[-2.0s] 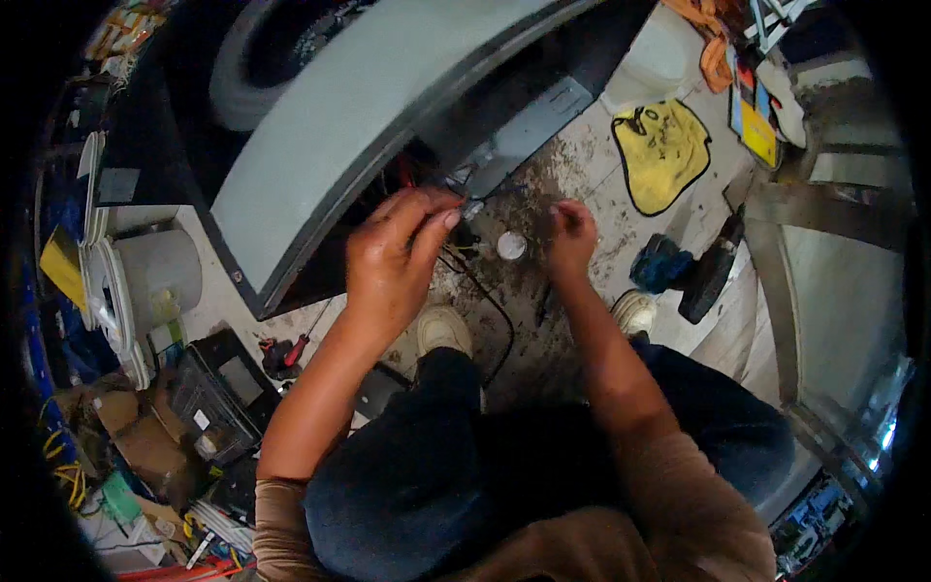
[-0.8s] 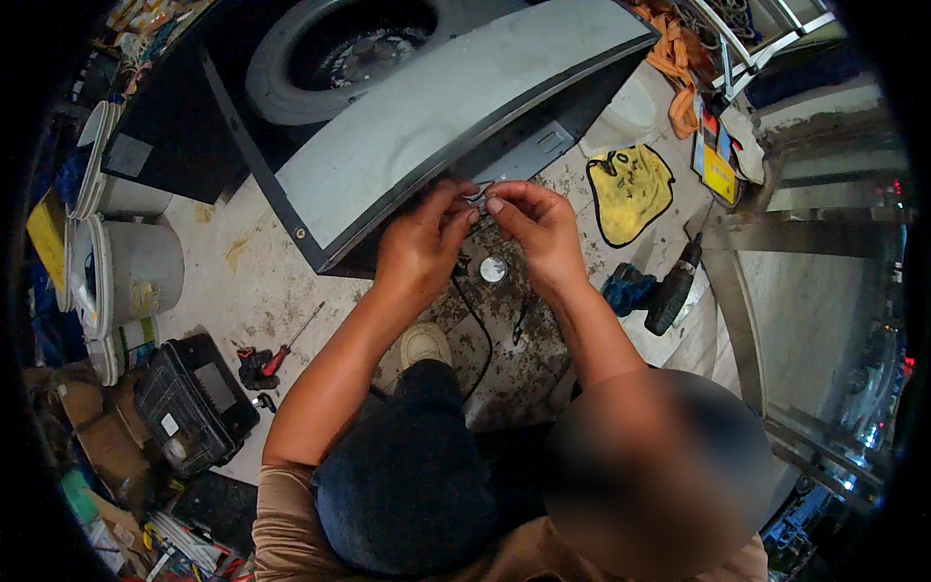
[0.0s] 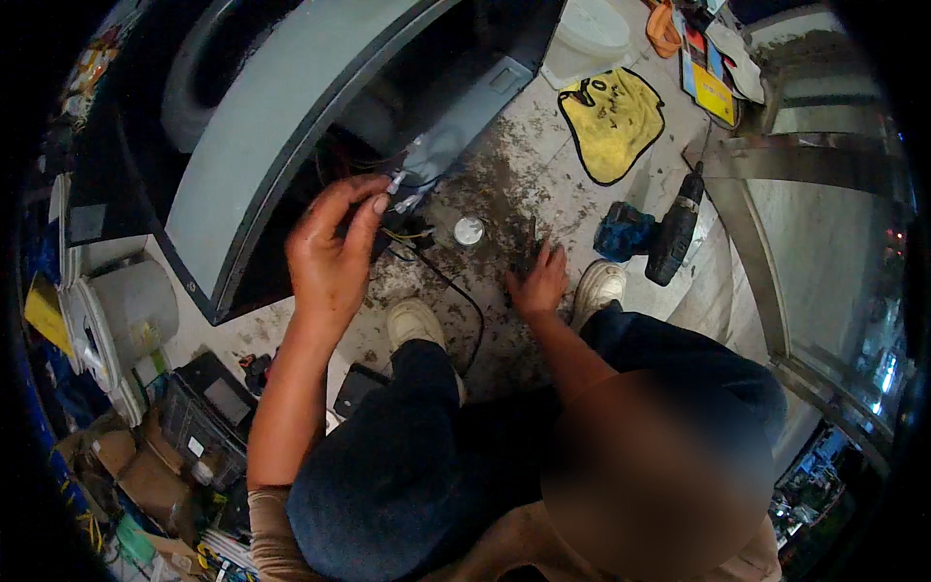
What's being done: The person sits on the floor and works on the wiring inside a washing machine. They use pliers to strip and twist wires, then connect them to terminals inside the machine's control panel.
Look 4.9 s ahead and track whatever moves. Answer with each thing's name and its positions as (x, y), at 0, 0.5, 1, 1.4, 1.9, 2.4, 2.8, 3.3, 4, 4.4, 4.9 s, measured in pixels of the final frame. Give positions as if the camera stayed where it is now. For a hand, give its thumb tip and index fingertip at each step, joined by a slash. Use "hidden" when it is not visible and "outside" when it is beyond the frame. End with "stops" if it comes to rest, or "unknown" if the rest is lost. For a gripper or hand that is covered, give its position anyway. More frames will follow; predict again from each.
dark metal wire-stripping pliers: (534, 262) (535, 259) (578, 262) (473, 178) (424, 174) (431, 171) (424, 172) (431, 166) (551, 231) (550, 232) (526, 230)
dark blue wire pair: (416, 182) (418, 177) (433, 172) (432, 171) (416, 185) (420, 189) (420, 190) (424, 185) (429, 177) stops
translucent crimp cap: (396, 182) (396, 175) (420, 167) (417, 172) (432, 180) (431, 182) (430, 181) (427, 178) (407, 180) stops
left hand: (380, 200)/(379, 183) (382, 196)/(380, 179) (402, 188)/(405, 173) (392, 190)/(399, 175) (399, 196)/(401, 179) (404, 192)/(403, 176) (406, 192)/(405, 176) (403, 193)/(404, 176) (394, 312)/(397, 299) (349, 276)/(328, 236) (357, 250)/(323, 199)
right hand: (508, 274)/(550, 241) (519, 274)/(554, 247) (566, 273)/(587, 261) (485, 236)/(469, 197) (438, 225)/(426, 217) (429, 222)/(434, 200) (426, 222)/(424, 200) (424, 217)/(432, 192) (538, 250)/(572, 239) (536, 253)/(567, 241) (511, 250)/(534, 230)

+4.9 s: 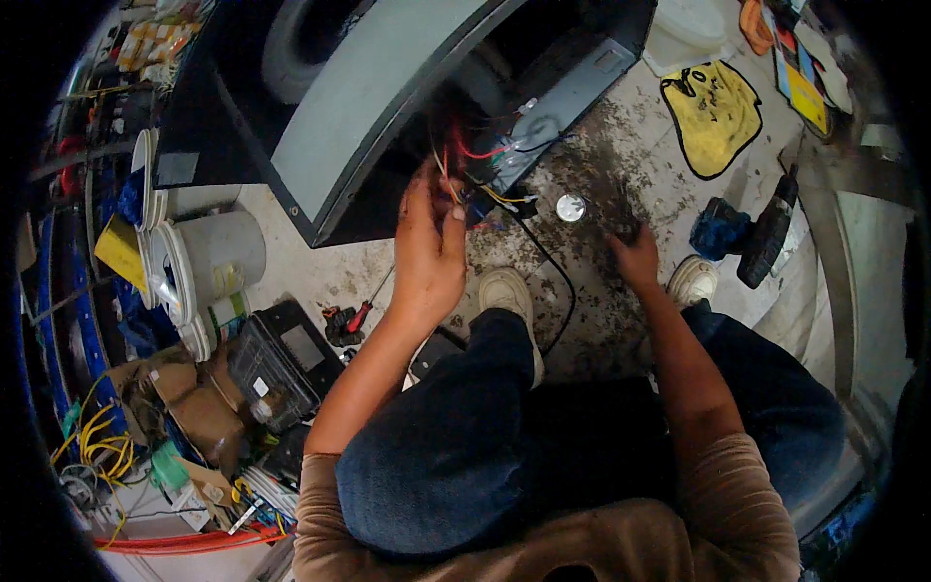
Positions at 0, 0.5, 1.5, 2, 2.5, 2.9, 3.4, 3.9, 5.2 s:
dark metal wire-stripping pliers: (624, 215) (624, 200) (597, 219) (557, 192) (556, 184) (583, 192) (555, 193) (541, 194) (547, 186)
orange wire: (448, 178) (467, 190) (525, 132) (536, 142) (539, 147) (522, 162) (524, 128) (512, 137) (518, 137)
left hand: (460, 208)/(430, 157) (462, 211)/(457, 165) (517, 141)/(509, 133) (522, 161)/(530, 146) (518, 162)/(533, 139) (509, 151)/(517, 136) (501, 136)/(499, 124) (501, 142)/(503, 135) (513, 150)/(495, 149)
right hand: (607, 235)/(631, 218) (605, 220)/(633, 201) (574, 259)/(586, 222) (536, 225)/(540, 201) (525, 218)/(535, 186) (555, 219)/(549, 209) (536, 232)/(526, 210) (525, 242)/(518, 216) (524, 221)/(570, 189)

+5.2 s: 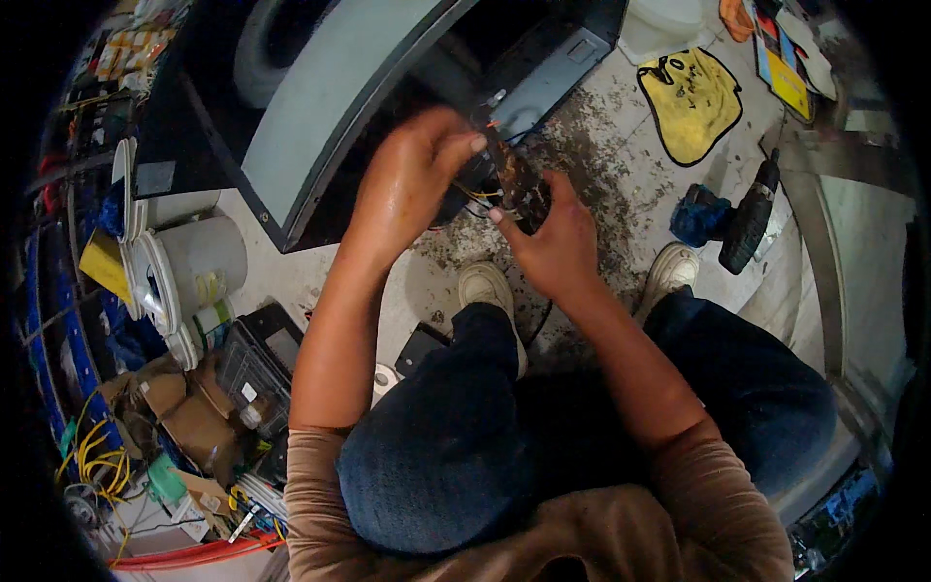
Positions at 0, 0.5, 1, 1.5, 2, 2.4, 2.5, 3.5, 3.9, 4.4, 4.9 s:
dark metal wire-stripping pliers: (516, 179) (616, 161) (607, 215) (614, 231) stops
orange wire: (484, 131) (456, 127) (424, 121) (414, 123) (428, 132) (440, 132) (446, 132) (435, 133) (418, 130) (416, 133) (443, 132)
red wire: hidden hidden hidden (414, 228) (467, 195) (449, 120) (448, 120) (431, 124) (413, 117) (412, 125) (440, 124)
left hand: (479, 144)/(461, 144) (471, 141)/(444, 140) (420, 124)/(419, 118) (406, 133)/(408, 126) (424, 138)/(427, 128) (437, 137)/(429, 129) (445, 143)/(439, 135) (442, 206)/(433, 165) (445, 330)/(453, 305) (408, 182)/(436, 156) (435, 168)/(446, 129)
right hand: (495, 215)/(541, 180) (577, 165)/(611, 168) (586, 230)/(615, 207) (425, 245)/(421, 231) (481, 213)/(476, 203) (464, 130)/(454, 124) (467, 133)/(455, 126) (451, 130)/(439, 137) (430, 139)/(419, 141) (423, 147)/(417, 147) (443, 150)/(441, 158)

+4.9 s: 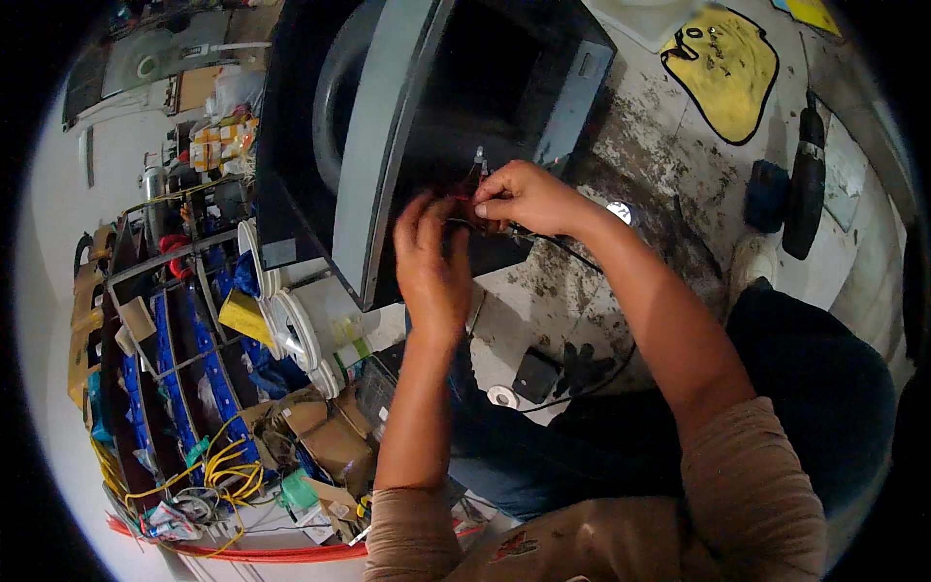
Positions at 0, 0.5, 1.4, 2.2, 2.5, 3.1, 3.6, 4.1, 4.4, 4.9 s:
left hand: (464, 233)/(457, 205) (463, 211)/(464, 200) (468, 227)/(463, 222) (468, 230)/(464, 220) (466, 228)/(468, 227) (471, 228)/(465, 220) (459, 236)/(456, 221) (474, 241)/(469, 230) (470, 236)/(461, 223) (461, 236)/(458, 224)

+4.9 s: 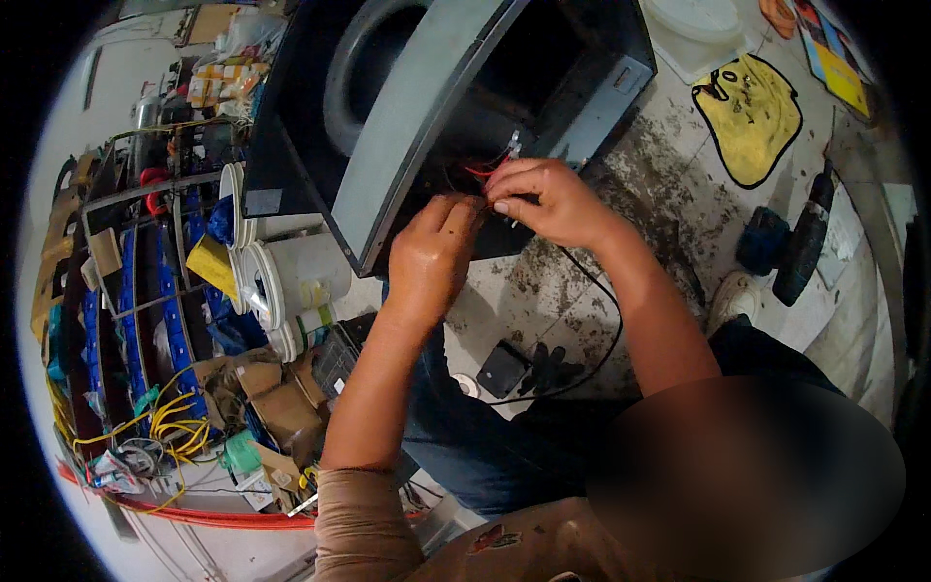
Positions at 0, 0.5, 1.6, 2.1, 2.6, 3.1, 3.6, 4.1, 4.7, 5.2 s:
orange wire: (484, 191) (479, 194) (482, 194) (482, 194) (484, 188) (489, 175) (495, 196) (500, 193) (509, 182) (510, 185)
translucent crimp cap: hidden hidden hidden hidden hidden hidden hidden hidden (645, 206) (524, 184)
left hand: (473, 217)/(471, 205) (472, 218)/(475, 225) (478, 224)/(477, 214) (463, 219)/(468, 211) (486, 210)/(472, 191) (485, 193)/(482, 183) (492, 208)/(488, 196) (496, 206)/(493, 194) (508, 201)/(506, 186) (498, 199)/(505, 191)
right hand: (498, 208)/(493, 200) (497, 212)/(489, 205) (497, 212)/(491, 202) (498, 213)/(492, 205) (500, 192)/(494, 187) (607, 151)/(603, 145) (629, 229)/(630, 223) (633, 237)/(630, 229) (643, 205)/(643, 199) (534, 181)/(528, 166)

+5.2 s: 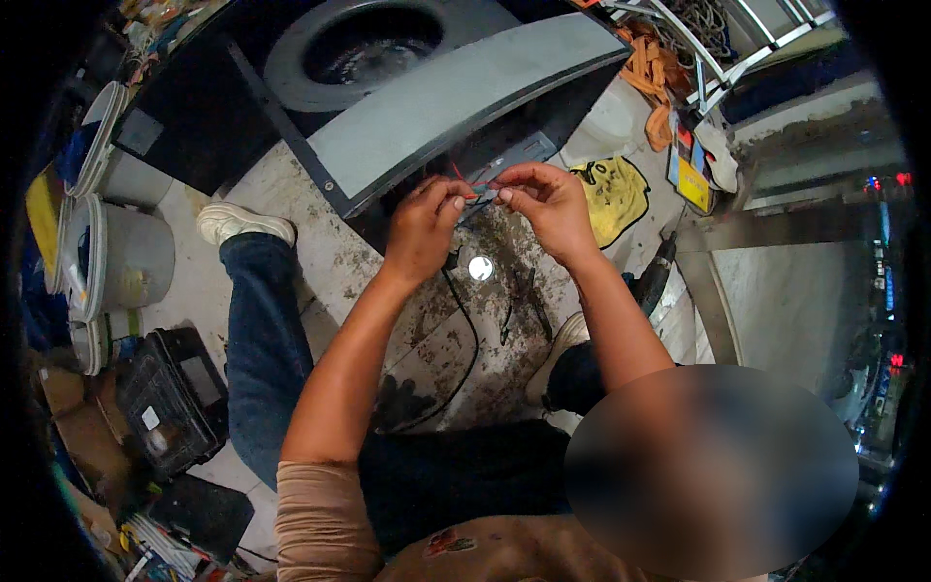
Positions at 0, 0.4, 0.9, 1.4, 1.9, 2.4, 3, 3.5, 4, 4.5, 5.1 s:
dark metal wire-stripping pliers: (524, 298) (524, 298) (524, 298) (525, 302) (529, 212) (488, 198) (487, 197) (485, 198) (482, 191) (532, 252) (512, 288)
orange wire: (474, 191) (463, 196) (458, 191) (453, 203) (459, 193) (460, 205) (472, 203) (471, 203) (461, 184) (437, 193) (437, 193)
red wire: (461, 176) (454, 176) (456, 178) (445, 187) (456, 179) (457, 177) (458, 174) (458, 176) (459, 175) (437, 196) (437, 196)
translucent crimp cap: (489, 194) (473, 196) (471, 190) (466, 196) (470, 195) (473, 205) (477, 202) (476, 203) (475, 200) (469, 192) (469, 192)
left hand: (460, 199)/(464, 195) (457, 201)/(461, 189) (453, 200)/(457, 189) (450, 205)/(452, 197) (449, 201)/(455, 193) (454, 204)/(460, 198) (461, 204)/(469, 198) (462, 206)/(470, 200) (458, 203)/(462, 191) (430, 318)/(436, 300) (419, 229)/(417, 194)
right hand: (500, 193)/(499, 180) (486, 198)/(483, 184) (548, 211)/(561, 204) (506, 323)/(544, 308) (523, 254)/(511, 228) (482, 237)/(474, 224) (470, 239)/(467, 223) (467, 239)/(466, 222) (464, 226)/(486, 197) (514, 267)/(530, 267) (502, 302)/(511, 302)

